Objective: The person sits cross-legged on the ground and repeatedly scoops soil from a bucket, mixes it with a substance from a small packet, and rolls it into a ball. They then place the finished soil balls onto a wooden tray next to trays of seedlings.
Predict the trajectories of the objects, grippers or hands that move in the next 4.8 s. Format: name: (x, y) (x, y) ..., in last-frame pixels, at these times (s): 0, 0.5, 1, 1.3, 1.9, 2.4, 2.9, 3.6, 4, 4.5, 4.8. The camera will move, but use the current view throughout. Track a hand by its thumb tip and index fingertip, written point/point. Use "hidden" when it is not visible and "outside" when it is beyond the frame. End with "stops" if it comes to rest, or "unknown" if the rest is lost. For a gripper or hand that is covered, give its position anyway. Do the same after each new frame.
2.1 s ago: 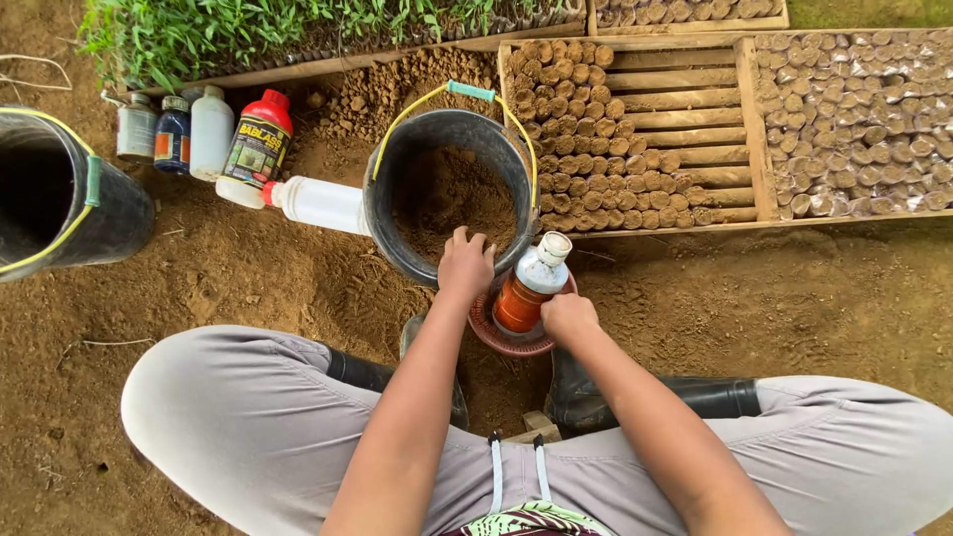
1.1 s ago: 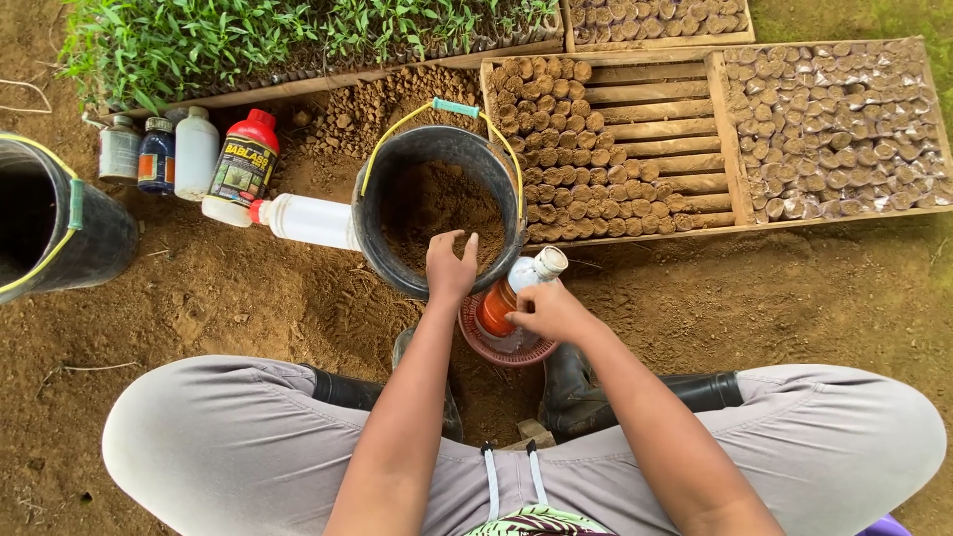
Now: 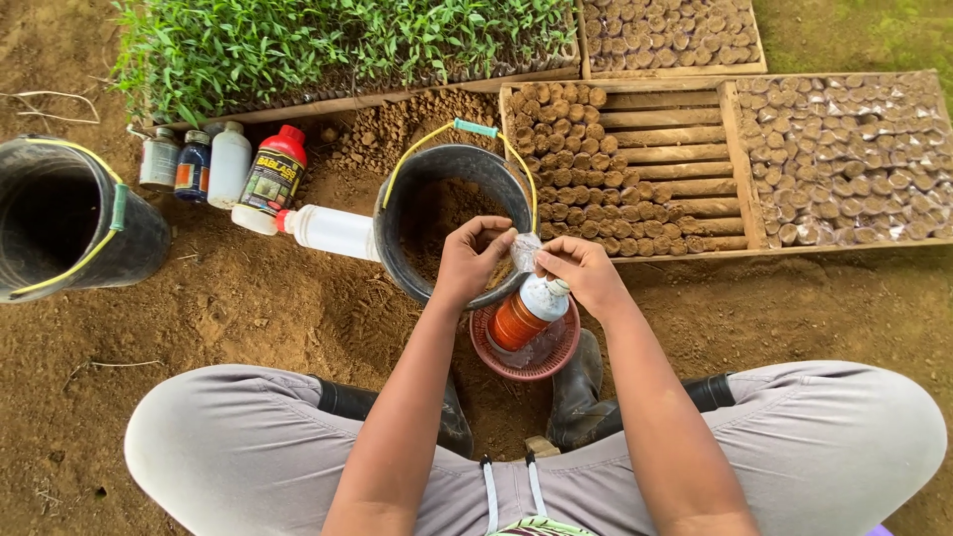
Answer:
small clear plastic seedling bag: (524, 252) (497, 234) (506, 245) (516, 250) (541, 241) (545, 243) (525, 238) (440, 198) (446, 194) (451, 199) (449, 211)
left hand: (511, 234)/(509, 224) (490, 238)/(472, 220) (495, 244)/(484, 223) (500, 244)/(482, 224) (536, 270)/(527, 243) (554, 296)/(543, 255) (540, 295)/(527, 258) (447, 274)/(439, 215) (445, 256)/(443, 213) (444, 263)/(447, 216) (441, 272)/(445, 228)
right hand: (541, 255)/(536, 257) (506, 249)/(509, 251) (503, 263)/(511, 264) (535, 233)/(522, 230) (560, 221)/(554, 227) (558, 223)/(552, 229) (550, 222)/(543, 219) (469, 301)/(474, 312) (459, 290)/(481, 301) (466, 256)/(476, 225) (476, 292)/(474, 270)

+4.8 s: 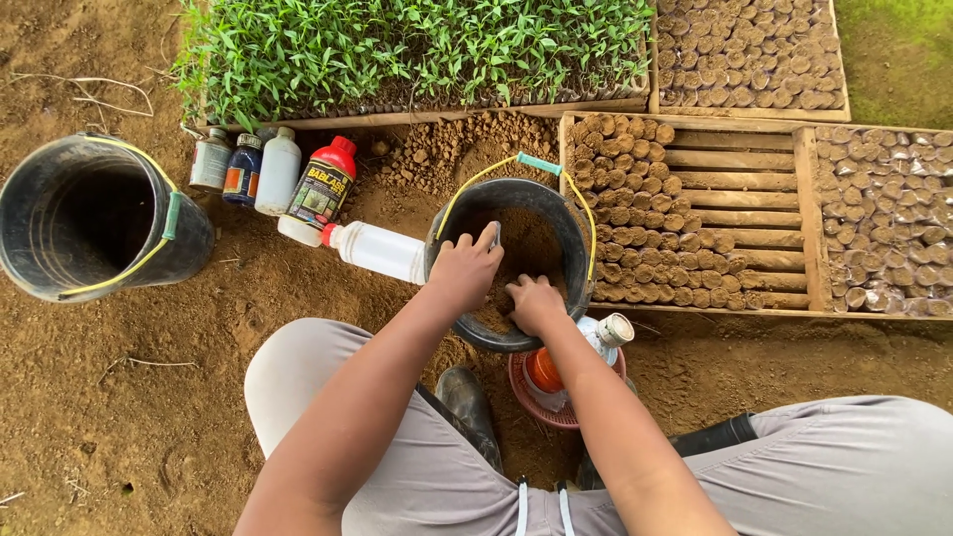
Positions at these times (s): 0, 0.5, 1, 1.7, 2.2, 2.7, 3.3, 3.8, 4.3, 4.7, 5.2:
small clear plastic seedling bag: (494, 235) (485, 234) (483, 230) (495, 250) (497, 252) (506, 253) (496, 253) (499, 256) (503, 259) (505, 258) (514, 253)
left hand: (482, 297)/(489, 252) (490, 296)/(482, 253) (497, 287)/(481, 249) (483, 293)/(492, 266) (489, 289)/(497, 274) (492, 284)/(505, 261) (487, 286)/(495, 269) (487, 284)/(500, 271) (490, 287)/(501, 278) (490, 284)/(506, 270) (491, 288)/(505, 268)
right hand: (512, 315)/(510, 291) (521, 270)/(530, 252) (546, 250)/(546, 232) (517, 277)/(516, 267) (515, 241)/(506, 241) (529, 274)/(517, 271) (497, 311)/(494, 293) (525, 302)/(515, 293) (514, 268)/(504, 254) (526, 264)/(506, 257) (544, 256)/(523, 243)

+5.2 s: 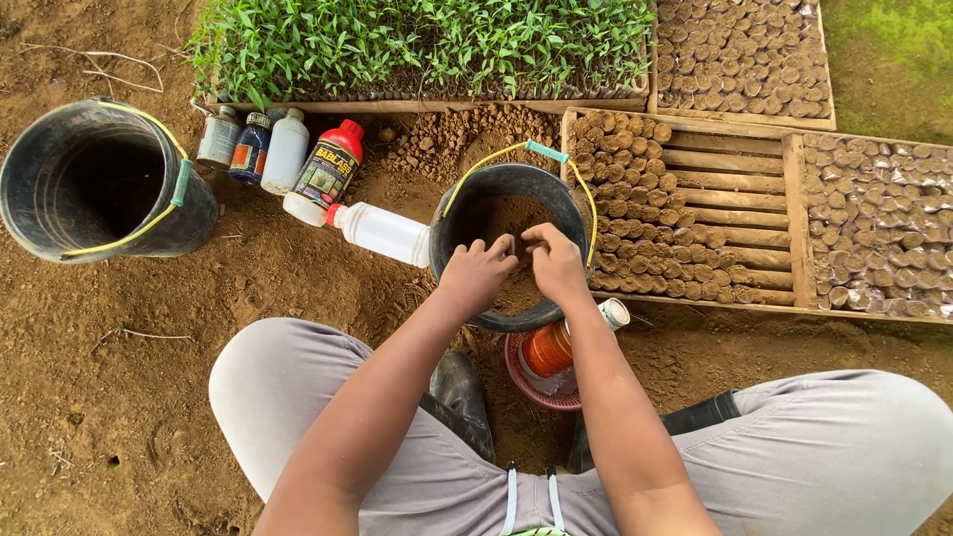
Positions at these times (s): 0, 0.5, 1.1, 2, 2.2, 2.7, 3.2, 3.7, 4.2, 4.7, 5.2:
small clear plastic seedling bag: (515, 246) (530, 260) (509, 243) (499, 249) (502, 252) (499, 251) (503, 241) (506, 245) (516, 253) (522, 258) (523, 260)
left hand: (491, 280)/(505, 261) (514, 285)/(534, 249) (507, 263)/(509, 232) (512, 269)/(509, 242) (510, 273)/(507, 244) (513, 272)/(510, 247) (519, 261)/(509, 230) (524, 262)/(515, 229) (534, 272)/(527, 238) (536, 276)/(537, 245) (537, 277)/(538, 250)
right hand: (544, 249)/(524, 236) (525, 258)/(524, 236) (511, 260)/(513, 235) (510, 260)/(509, 256) (504, 265)/(500, 253) (509, 264)/(508, 260) (512, 284)/(526, 279) (504, 304)/(499, 296) (625, 196)/(590, 219) (617, 192)/(581, 230) (607, 191)/(576, 237)

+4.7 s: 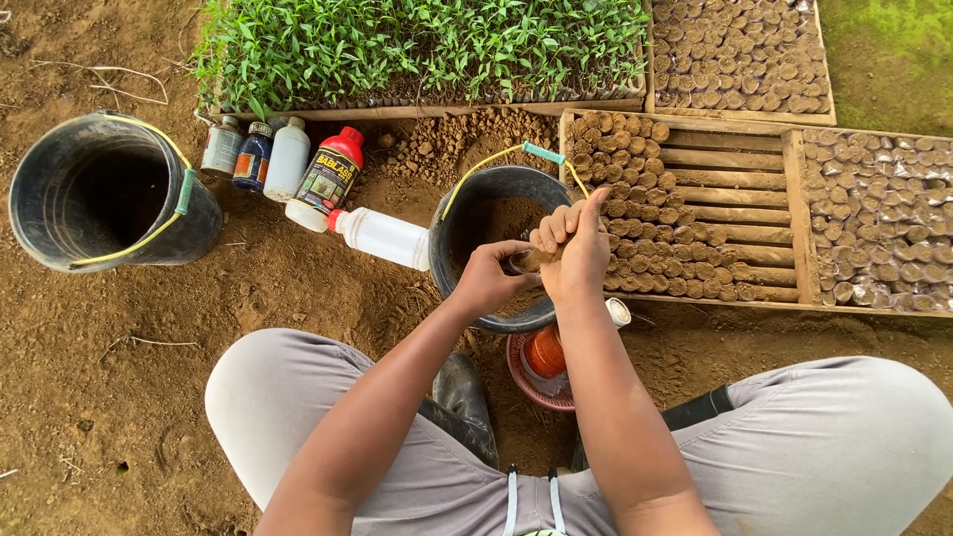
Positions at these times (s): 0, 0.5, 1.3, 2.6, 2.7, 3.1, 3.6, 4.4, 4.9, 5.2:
left hand: (535, 279)/(536, 249) (536, 281)/(536, 253) (536, 282)/(537, 263) (525, 252)/(526, 246) (526, 251)/(526, 246) (530, 256)/(523, 241) (531, 283)/(534, 253) (537, 284)/(536, 257) (511, 230)/(526, 239) (514, 240)/(524, 248)
right hand: (613, 194)/(577, 233) (603, 194)/(573, 240) (575, 201)/(556, 246) (498, 308)/(503, 305) (493, 300)/(500, 298) (555, 230)/(552, 236) (584, 200)/(557, 235) (593, 199)/(569, 239) (531, 218)/(527, 215) (526, 230)/(527, 214)

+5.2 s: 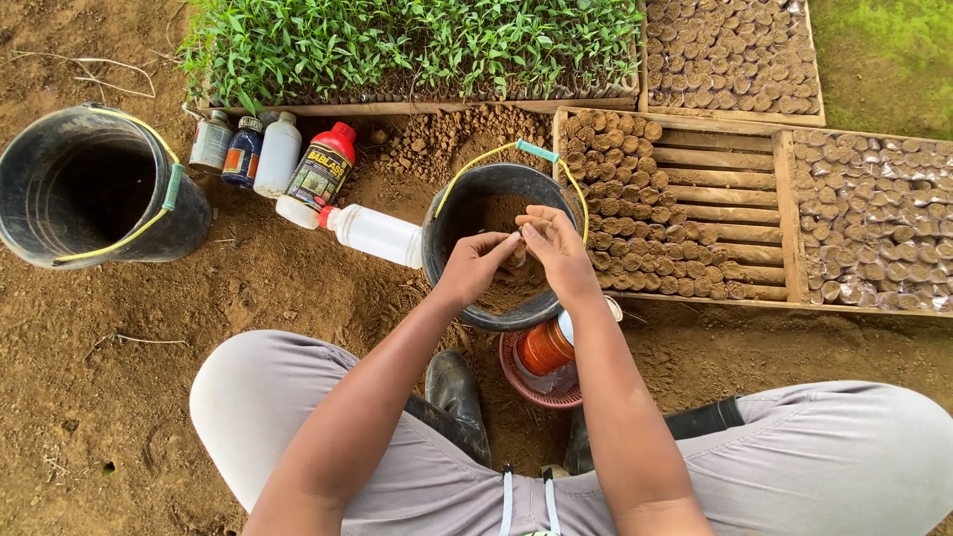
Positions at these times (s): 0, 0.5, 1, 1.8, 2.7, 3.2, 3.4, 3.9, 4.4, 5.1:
small clear plastic seedling bag: (512, 255) (511, 255) (511, 253) (512, 258) (653, 216) (653, 181) (655, 174) (659, 188) (667, 183) (654, 182)
left hand: (512, 237)/(522, 245) (507, 228)/(522, 239) (505, 224)/(523, 235) (493, 215)/(502, 217) (594, 292)/(551, 262) (567, 304)/(536, 265) stops
right hand: (525, 227)/(526, 211) (527, 232)/(522, 214) (518, 239)/(520, 215) (520, 283)/(509, 253) (640, 222)/(649, 207) (644, 177)/(651, 174) (645, 173)/(651, 173) (646, 182)/(653, 186) (653, 181)/(659, 183) (641, 173)/(646, 176)

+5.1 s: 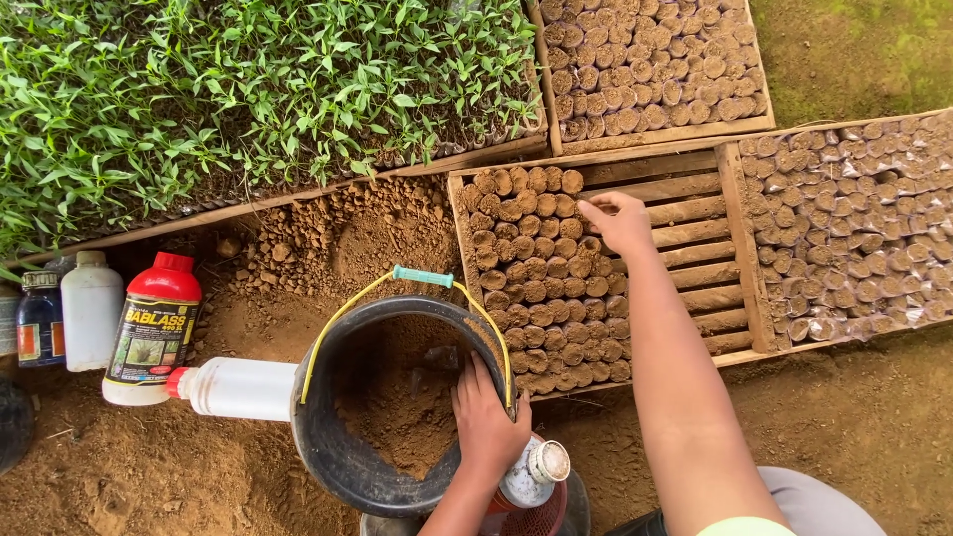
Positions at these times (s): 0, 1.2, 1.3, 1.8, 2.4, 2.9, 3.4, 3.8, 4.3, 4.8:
small crumpled clear plastic seedling bag: (442, 357) (442, 357) (459, 347) (442, 411) (436, 394) (450, 426) (451, 417) (463, 418) (397, 411) (393, 402)
left hand: (524, 395)/(475, 357) (490, 444)/(466, 415) (488, 453)/(469, 429) (422, 389)/(403, 368) (433, 378)/(409, 356) (452, 394)/(451, 387) (458, 405)/(453, 390) (489, 433)/(464, 402) (423, 406)/(413, 378) (442, 404)/(414, 380)
right hand: (583, 209)/(588, 206) (462, 364)/(460, 343) (462, 353)/(467, 324) (463, 372)/(462, 354) (451, 384)/(464, 338) (480, 401)/(471, 350) (474, 371)/(481, 336) (483, 356)/(491, 328) (458, 372)/(448, 361) (430, 412)/(415, 394)

